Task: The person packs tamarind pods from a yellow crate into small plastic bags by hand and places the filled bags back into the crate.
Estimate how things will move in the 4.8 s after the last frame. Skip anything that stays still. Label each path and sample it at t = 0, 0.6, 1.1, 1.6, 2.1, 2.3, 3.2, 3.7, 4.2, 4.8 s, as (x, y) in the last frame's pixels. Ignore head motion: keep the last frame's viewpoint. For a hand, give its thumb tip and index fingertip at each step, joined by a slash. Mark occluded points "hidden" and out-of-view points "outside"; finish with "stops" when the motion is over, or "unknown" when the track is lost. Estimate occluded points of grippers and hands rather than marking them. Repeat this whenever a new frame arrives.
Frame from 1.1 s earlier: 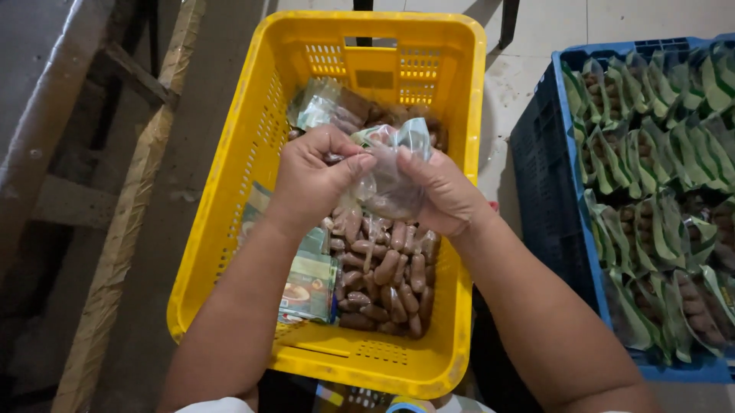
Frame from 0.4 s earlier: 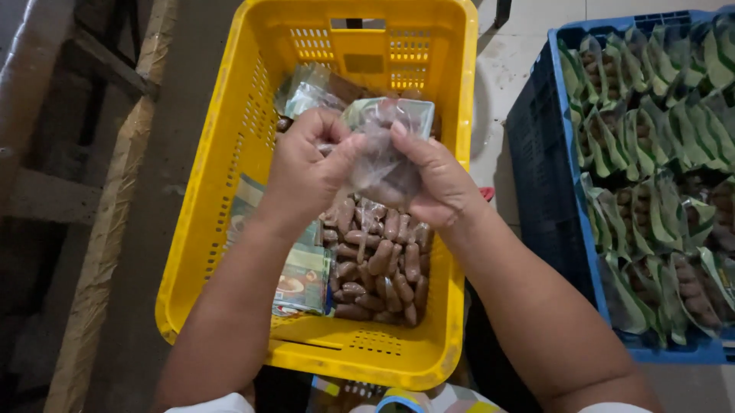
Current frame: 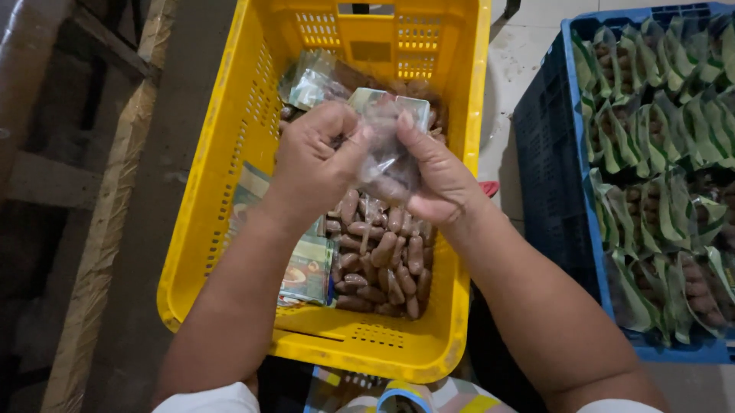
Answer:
clear and green plastic bag of tamarind pods: (388, 146) (390, 144) (410, 128) (418, 116) (399, 136) (389, 145) (397, 137) (415, 129) (394, 154) (390, 160)
brown tamarind pod: hidden hidden hidden (323, 157) (320, 98) (352, 116) hidden hidden hidden hidden
clear plastic wrapper scrap: hidden hidden hidden hidden (318, 160) (311, 165) (283, 183) hidden hidden hidden
left hand: (366, 124)/(362, 136) (362, 133)/(352, 143) (313, 152)/(302, 160) (329, 160)/(314, 149) (321, 107)/(312, 71) (352, 127)/(333, 106) (288, 172)/(271, 158) unknown
right hand: (401, 111)/(374, 123) (400, 120)/(385, 122) (441, 95)/(414, 92) (461, 89)/(426, 89) (432, 94)/(401, 104) (401, 119)/(386, 121) (402, 109)/(397, 116) (426, 110)/(417, 106) (429, 118)/(389, 121) (410, 117)/(377, 126)

